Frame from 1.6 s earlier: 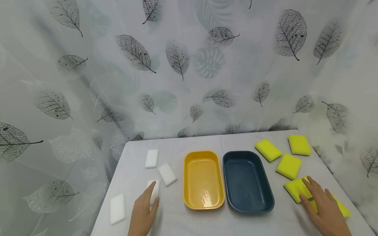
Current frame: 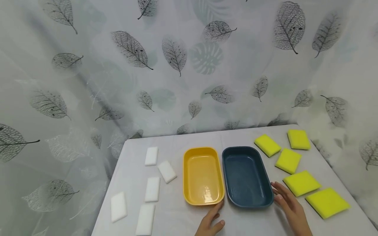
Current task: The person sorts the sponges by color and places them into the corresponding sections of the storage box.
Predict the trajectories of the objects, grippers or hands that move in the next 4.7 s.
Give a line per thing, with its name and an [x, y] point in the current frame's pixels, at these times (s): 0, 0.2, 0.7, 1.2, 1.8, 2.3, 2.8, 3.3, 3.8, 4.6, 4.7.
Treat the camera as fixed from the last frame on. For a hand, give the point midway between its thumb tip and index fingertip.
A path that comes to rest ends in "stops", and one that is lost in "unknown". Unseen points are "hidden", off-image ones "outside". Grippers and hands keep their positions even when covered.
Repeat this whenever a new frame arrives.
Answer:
left hand: [226, 210] [230, 206] [230, 199] [230, 195] stops
right hand: [277, 188] [274, 189] [272, 190] [272, 190] [274, 189] [274, 189] [283, 185] [291, 185] [298, 182] [300, 185] [300, 185]

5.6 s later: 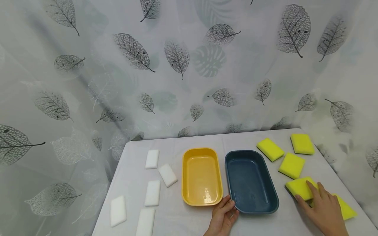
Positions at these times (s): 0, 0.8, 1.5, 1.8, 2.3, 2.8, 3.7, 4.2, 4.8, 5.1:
yellow sponge: [304, 189] [303, 187] [275, 174] [261, 172] [246, 178] [243, 184] [240, 184] [240, 183] [240, 182] [239, 178]
right hand: [304, 189] [306, 185] [277, 176] [262, 176] [247, 182] [244, 189] [240, 189] [241, 188] [239, 186] [239, 182]

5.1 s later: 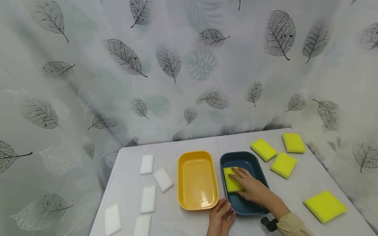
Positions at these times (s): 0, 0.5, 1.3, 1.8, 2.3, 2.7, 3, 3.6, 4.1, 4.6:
right hand: [233, 184] [233, 180] [247, 178] [277, 166] [292, 168] [286, 169] stops

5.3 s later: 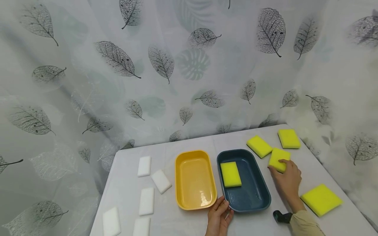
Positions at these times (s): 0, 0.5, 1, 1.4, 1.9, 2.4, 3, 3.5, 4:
yellow sponge: [279, 160] [279, 160] [279, 160] [279, 160] [280, 160] [280, 160] [284, 160] [281, 159] [265, 162]
right hand: [278, 165] [280, 167] [278, 163] [277, 165] [279, 166] [284, 163] [288, 163] [286, 164] [268, 167]

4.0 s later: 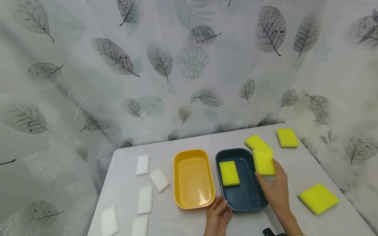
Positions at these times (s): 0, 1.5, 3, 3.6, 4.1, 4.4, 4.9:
yellow sponge: [264, 162] [244, 171] stops
right hand: [267, 167] [244, 178] [246, 181] [254, 162] [258, 151] [263, 148] [268, 146]

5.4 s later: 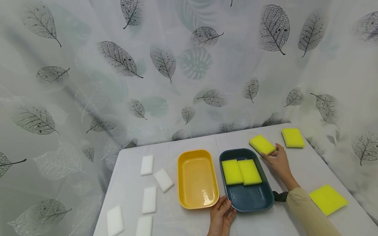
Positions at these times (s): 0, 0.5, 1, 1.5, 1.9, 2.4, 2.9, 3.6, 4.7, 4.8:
yellow sponge: [263, 146] [262, 145] [264, 145] [268, 145] [266, 147] [263, 154] [258, 167] [249, 188] [246, 193] [246, 193]
right hand: [272, 150] [270, 151] [271, 151] [276, 152] [275, 153] [274, 160] [269, 172] [260, 187] [255, 196] [254, 195]

